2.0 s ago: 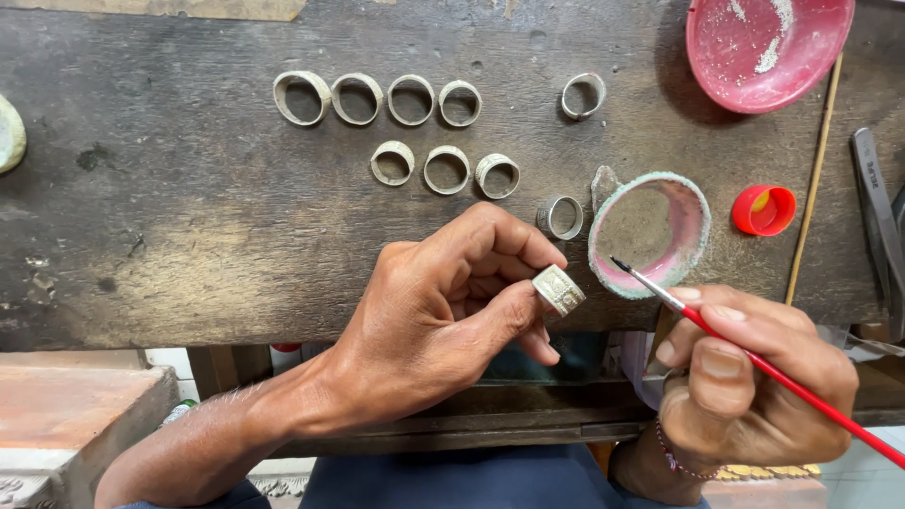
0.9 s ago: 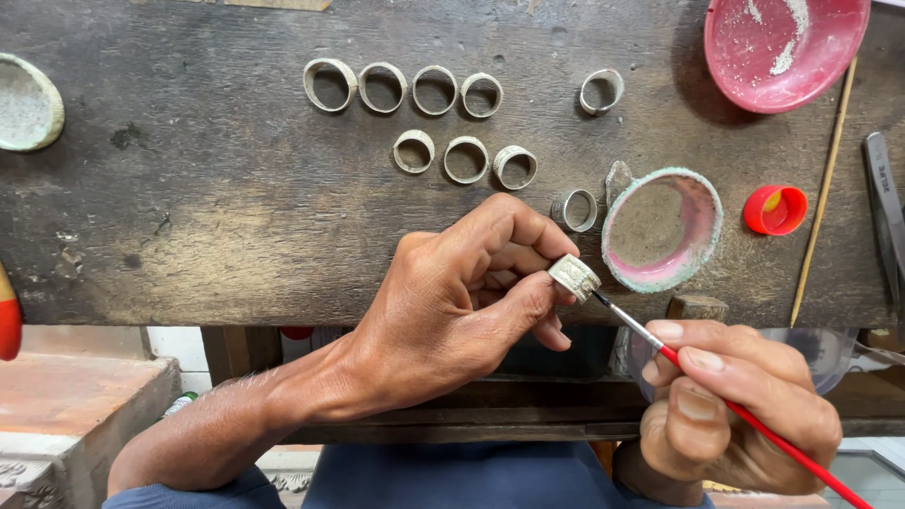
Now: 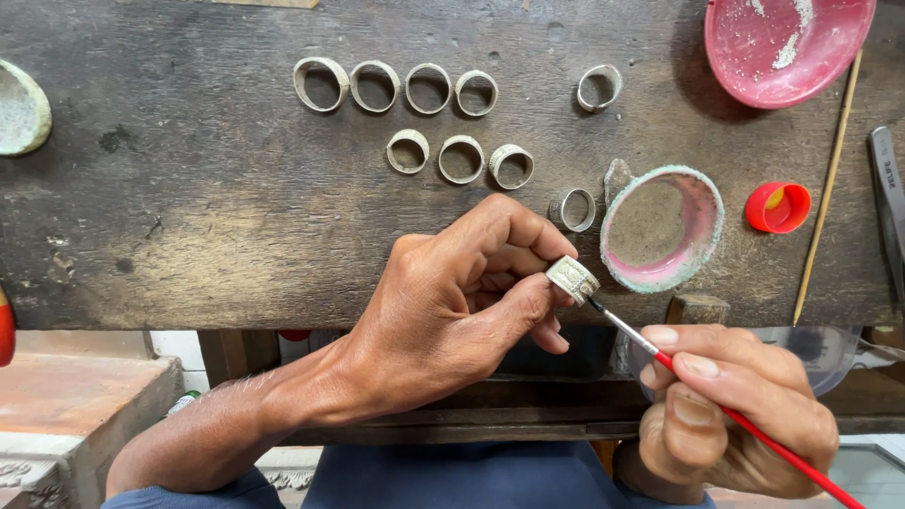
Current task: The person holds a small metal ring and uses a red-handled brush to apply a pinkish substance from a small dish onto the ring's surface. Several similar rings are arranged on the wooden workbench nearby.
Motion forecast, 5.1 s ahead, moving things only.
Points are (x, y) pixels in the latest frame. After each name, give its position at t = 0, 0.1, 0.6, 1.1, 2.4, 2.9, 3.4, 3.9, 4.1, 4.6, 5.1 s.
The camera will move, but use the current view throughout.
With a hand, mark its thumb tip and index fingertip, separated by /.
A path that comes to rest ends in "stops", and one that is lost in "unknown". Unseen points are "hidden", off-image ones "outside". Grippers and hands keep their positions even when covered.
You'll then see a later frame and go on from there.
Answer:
wide patterned silver ring: (571, 279) (571, 278) (566, 292) (557, 308) (581, 351) (590, 347) (595, 355) (602, 358) (602, 354) (585, 297) (583, 277)
thin red-handled brush: (721, 406) (721, 406) (741, 412) (761, 440) (653, 395) (651, 394) (656, 393) (664, 390) (666, 382) (750, 389) (862, 325)
left hand: (553, 281)/(566, 269) (555, 281)/(564, 269) (547, 293)/(558, 276) (547, 306)/(559, 293) (564, 358)/(584, 337) (570, 356)/(586, 331) (576, 372)/(593, 347) (575, 365)/(595, 338) (571, 361)/(592, 333) (559, 309)/(567, 276) (557, 288)/(570, 257)
right hand: (701, 384)/(707, 377) (699, 383)/(706, 376) (729, 406)/(752, 389) (746, 398)/(758, 364) (574, 376)/(625, 335) (601, 367)/(624, 333) (606, 363)/(631, 336) (628, 369)/(642, 334) (630, 365)/(638, 324) (709, 344)/(750, 304) (798, 295)/(782, 270)

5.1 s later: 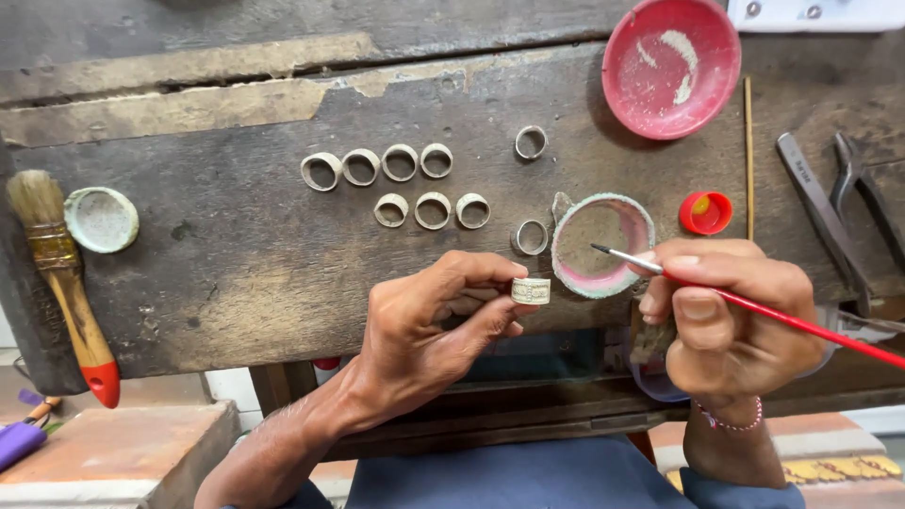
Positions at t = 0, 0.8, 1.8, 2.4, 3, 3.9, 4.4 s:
thin red-handled brush: (747, 304) (719, 293) (714, 303) (700, 370) stops
right hand: (697, 286)/(687, 267) (645, 266)/(645, 260) (672, 291)/(672, 285) (641, 338)/(642, 330) (636, 333)/(636, 324) (636, 332)/(641, 323) (639, 333)/(644, 331)

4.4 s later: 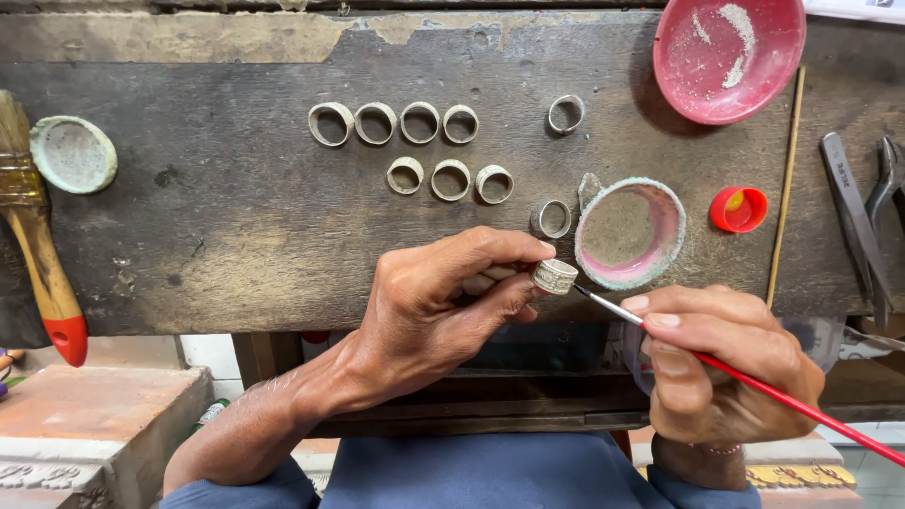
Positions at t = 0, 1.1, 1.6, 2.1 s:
thin red-handled brush: (738, 375) (736, 370) (740, 370) (792, 359)
right hand: (668, 328)/(672, 326) (679, 332)/(670, 318) (678, 335)/(675, 321) (713, 308)/(708, 300)

